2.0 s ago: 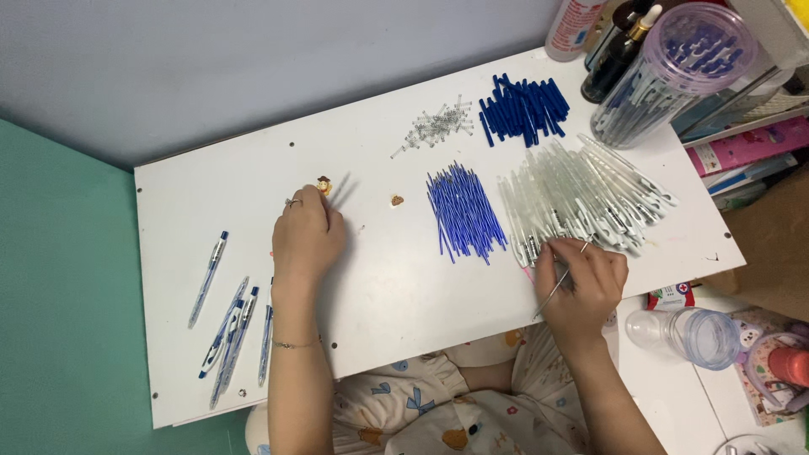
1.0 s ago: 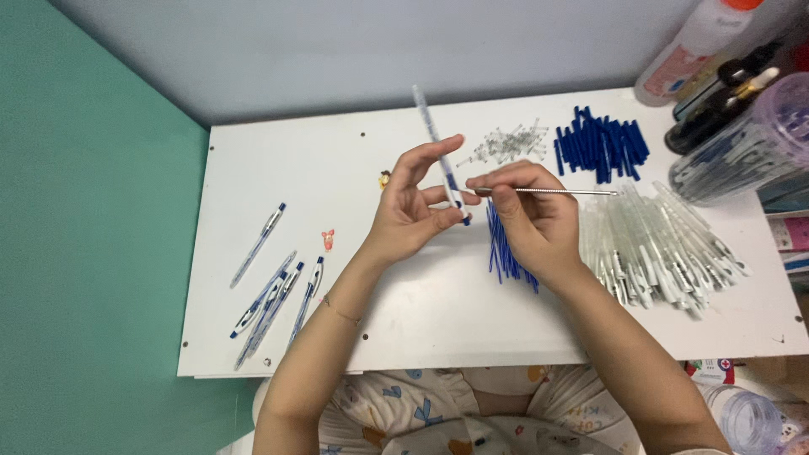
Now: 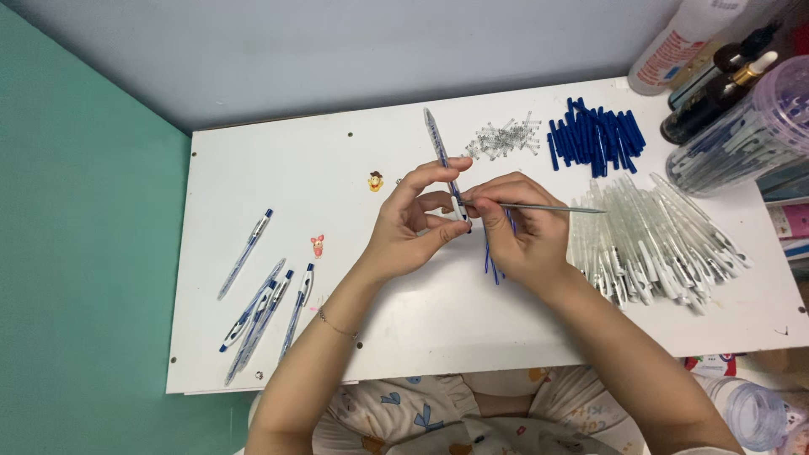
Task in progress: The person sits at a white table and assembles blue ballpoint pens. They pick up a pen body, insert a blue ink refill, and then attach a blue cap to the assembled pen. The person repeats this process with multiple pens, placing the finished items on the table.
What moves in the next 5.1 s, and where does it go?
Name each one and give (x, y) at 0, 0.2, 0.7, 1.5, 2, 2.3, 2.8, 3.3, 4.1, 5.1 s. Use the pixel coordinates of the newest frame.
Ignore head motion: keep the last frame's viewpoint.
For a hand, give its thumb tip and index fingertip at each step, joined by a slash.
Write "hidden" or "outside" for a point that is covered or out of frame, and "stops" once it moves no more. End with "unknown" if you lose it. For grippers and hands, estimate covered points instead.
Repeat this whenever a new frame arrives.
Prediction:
thin metal pick tool: (536, 207) (531, 203) (489, 226) (473, 240) (486, 231) (506, 224) (506, 228) (661, 286) (576, 174) (612, 133)
clear pen with white clip: (447, 169) (449, 171) (395, 153) (382, 160) (340, 137) (234, 142) (331, 125) (355, 128) (394, 153) (404, 155)
dark blue pen plunger: (463, 214) (462, 214) (442, 193) (442, 204) (440, 202) (459, 201) (456, 206) (644, 224) hidden (542, 155)
blue ink refill: hidden hidden hidden hidden (402, 176) (397, 167) (404, 178) (415, 180) (445, 202) (452, 204)
left hand: (466, 226)/(457, 176) (466, 222)/(459, 175) (447, 203)/(399, 165) (427, 185)/(379, 157) (372, 161)/(325, 127) (264, 153)/(236, 128) (350, 145)/(365, 148) (366, 147)/(378, 162) (410, 164)/(420, 175) (418, 169)/(427, 182)
right hand: (478, 192)/(472, 199) (479, 190)/(469, 196) (458, 206)/(449, 200) (451, 210)/(447, 210) (456, 214)/(448, 235) (474, 205)/(469, 232) (472, 212)/(473, 231) (651, 247)/(650, 252) (577, 157)/(589, 161) (607, 138)/(616, 137)

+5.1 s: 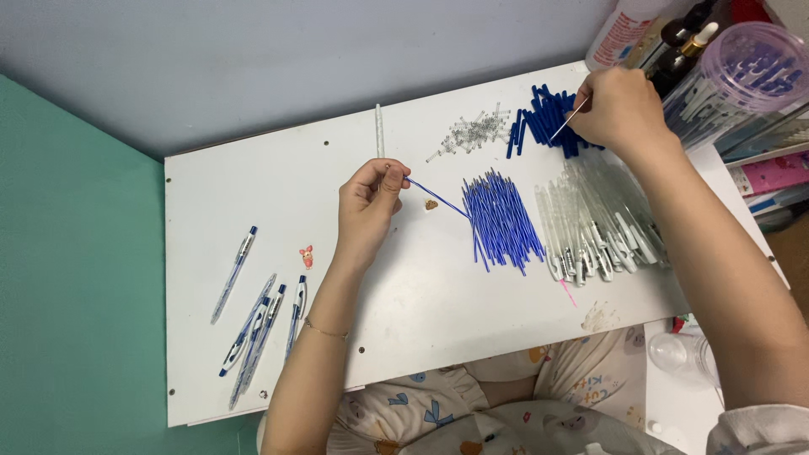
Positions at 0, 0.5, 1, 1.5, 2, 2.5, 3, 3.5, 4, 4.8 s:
thin metal pick tool: (575, 112) (526, 123) (534, 117) (532, 121) (520, 256) (542, 297) (518, 271) (613, 269) (675, 257) (694, 298)
clear pen with white clip: (380, 154) (380, 154) (383, 155) (383, 155) (427, 168) (443, 126) (431, 121) (583, 182) (593, 211) hidden
blue ink refill: (434, 196) (435, 196) (436, 196) (436, 194) (465, 214) (520, 234) (515, 231) hidden hidden hidden
left hand: (397, 166)/(406, 178) (396, 165)/(407, 176) (399, 167)/(410, 177) (400, 166)/(411, 176) (442, 182)/(450, 189) (451, 139)/(451, 134) (449, 151)/(445, 134) (537, 206)/(559, 187) (515, 142)/(505, 100) (424, 144)/(407, 112)
right hand: (571, 118)/(580, 116) (508, 143)/(525, 133) (525, 135)/(530, 128) (521, 137)/(532, 127) (488, 243)/(485, 232) (529, 277)/(534, 278) (500, 254)/(511, 243) (606, 231)/(613, 226) (665, 227)/(670, 228) (713, 265)/(730, 237)

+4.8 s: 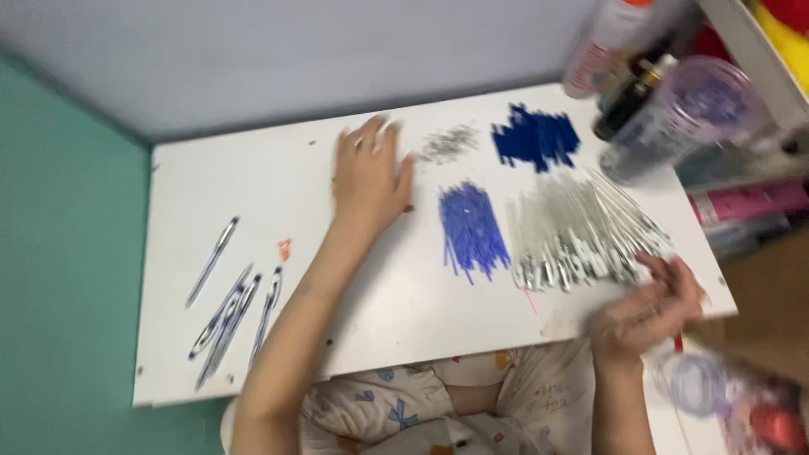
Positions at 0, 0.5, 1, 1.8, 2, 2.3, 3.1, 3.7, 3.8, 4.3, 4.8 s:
thin metal pick tool: (642, 316) (519, 325) (445, 213) (482, 204) (487, 205) (518, 197) (513, 198) (495, 208) (498, 216) (491, 222) (564, 177)
clear pen with white clip: (235, 325) (236, 345) (284, 235) (417, 210) (418, 210) (414, 209) (400, 220) (402, 216) stops
dark blue pen plunger: hidden (252, 298) (311, 209) (419, 160) (419, 159) (422, 165) (457, 188) (451, 198) (453, 199) (453, 198) (543, 147)
left hand: (411, 155)/(398, 124) (281, 297)/(265, 296) (317, 236)/(302, 228) (418, 211)/(427, 168) (419, 211)/(426, 167) (412, 217)/(425, 177) (411, 224)/(441, 191) (410, 226)/(437, 197) (410, 217)/(439, 195) (412, 224)/(440, 193) (401, 220)/(428, 188)
right hand: (660, 286)/(677, 261) (500, 293)/(475, 255) (433, 205)/(411, 203) (434, 202)/(438, 200) (437, 199)/(439, 199) (488, 176)/(459, 168) (466, 167)/(474, 184) (456, 188)/(455, 192) (456, 186)/(458, 200) (449, 185)/(454, 194) (536, 148)/(534, 144)

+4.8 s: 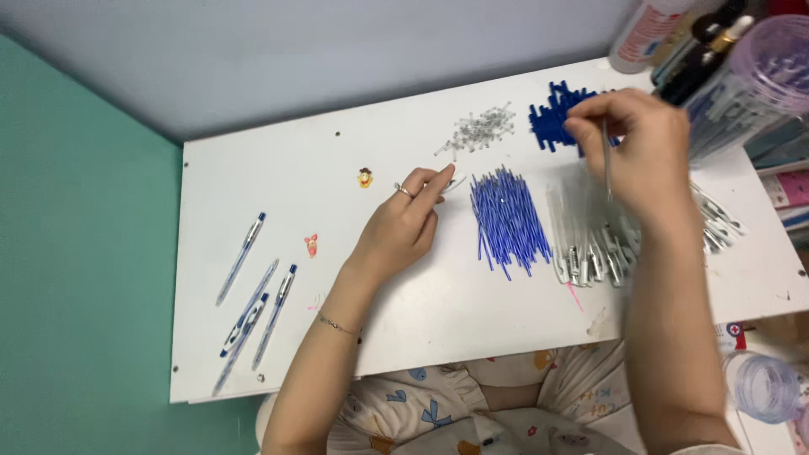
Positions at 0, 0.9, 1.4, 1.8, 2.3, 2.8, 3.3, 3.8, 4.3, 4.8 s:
thin metal pick tool: (607, 152) (607, 132) (553, 243) (516, 279) (549, 301) (539, 295) (535, 307) (568, 358) (572, 349) (572, 348)
clear pen with white clip: (423, 200) (432, 216) (430, 199) (436, 202) (373, 179) (389, 189) (384, 174) (456, 160) (641, 177) (668, 218)
dark blue pen plunger: (582, 119) (610, 113) hidden hidden hidden hidden hidden hidden hidden hidden
blue ink refill: hidden hidden hidden (471, 242) (489, 246) (505, 235) (509, 235) hidden hidden hidden
left hand: (422, 208)/(450, 172) (443, 222)/(470, 194) (460, 208)/(478, 198) (471, 230)/(481, 230) (428, 209)/(440, 197) (446, 197)/(442, 200) (437, 181)/(434, 173) (497, 161)/(493, 116) (684, 197)/(706, 196) (653, 240)/(679, 234)
right hand: (573, 120)/(570, 115) (623, 119)/(613, 124) (501, 218)/(496, 205) (476, 257)/(476, 244) (517, 269)/(512, 262) (517, 257)/(515, 255) (514, 257)/(523, 261) (550, 302)/(548, 318) (554, 304)/(553, 320) (557, 306)/(555, 319)

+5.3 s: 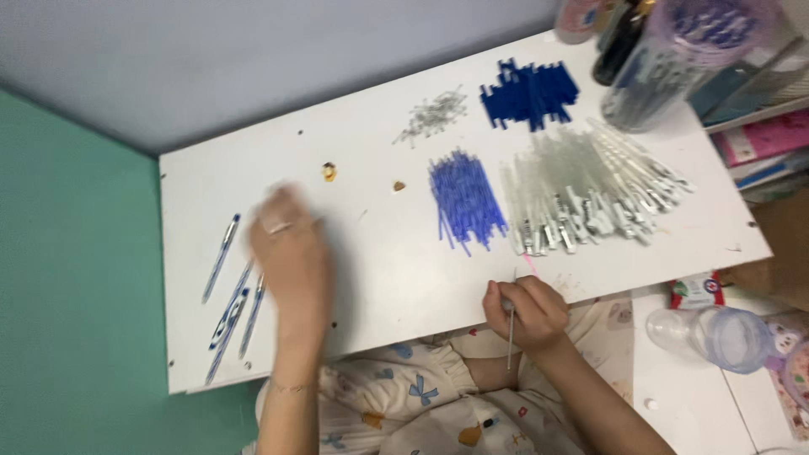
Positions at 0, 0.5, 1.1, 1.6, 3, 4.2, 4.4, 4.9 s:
thin metal pick tool: (512, 321) (503, 325) (503, 307) (479, 134) (463, 165) (494, 148) (494, 147) (520, 132)
clear pen with white clip: (253, 313) (245, 294) (305, 205) (390, 174) (409, 174) (419, 155) (422, 156) (438, 168)
clear pen with white clip: (231, 305) (256, 271) (301, 209) (379, 177) (355, 231) (327, 235) stops
clear pen with white clip: (227, 335) (217, 331) (266, 340) stops
dark blue pen plunger: hidden hidden hidden (356, 126) (408, 115) (414, 91) (417, 93) (442, 109)
left hand: (313, 214)/(289, 191) (261, 285)/(251, 282) (311, 192)/(319, 189) (367, 157)/(383, 131) (361, 205)/(348, 198) (418, 190)/(438, 183) (422, 191)/(439, 184) (427, 194)/(446, 190)
right hand: (495, 282)/(499, 295) (491, 282)/(490, 298) (479, 272)/(472, 268) (452, 116)/(404, 119) (410, 159)/(419, 135) (464, 138)/(442, 143) (457, 135)/(440, 142) (514, 119)/(478, 109)

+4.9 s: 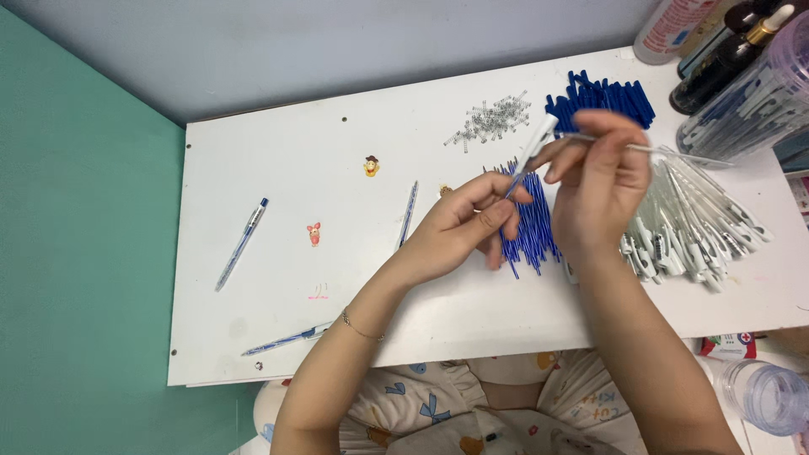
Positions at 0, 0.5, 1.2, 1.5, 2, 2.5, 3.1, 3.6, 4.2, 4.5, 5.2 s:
thin metal pick tool: (632, 148) (616, 180) (611, 163) (629, 158) hidden hidden hidden hidden (632, 104) (654, 82) (543, 287)
clear pen with white clip: (518, 176) (508, 166) (497, 162) (483, 159) (468, 151) (468, 166) (469, 166) (473, 166) (472, 168) (476, 164) (473, 193)
dark blue pen plunger: (544, 110) (567, 131) (563, 133) (562, 131) hidden hidden hidden hidden hidden hidden hidden
left hand: (509, 204)/(527, 202) (482, 188)/(503, 172) (461, 178)/(487, 173) (454, 175)/(472, 160) (454, 163)/(468, 157) (458, 176)/(471, 172) (460, 174)/(472, 168) (461, 177)/(473, 167) (462, 178)/(472, 167) (467, 174)/(466, 169) (473, 174)/(448, 135)
right hand: (632, 133)/(581, 117) (575, 118)/(562, 127) (574, 112)/(564, 130) (598, 98)/(584, 125) (613, 85)/(635, 105) (612, 91)/(656, 83) (628, 56)/(658, 92) (671, 143)/(682, 143) (652, 106)/(674, 108) (643, 66)/(656, 78) (499, 257)/(490, 253)

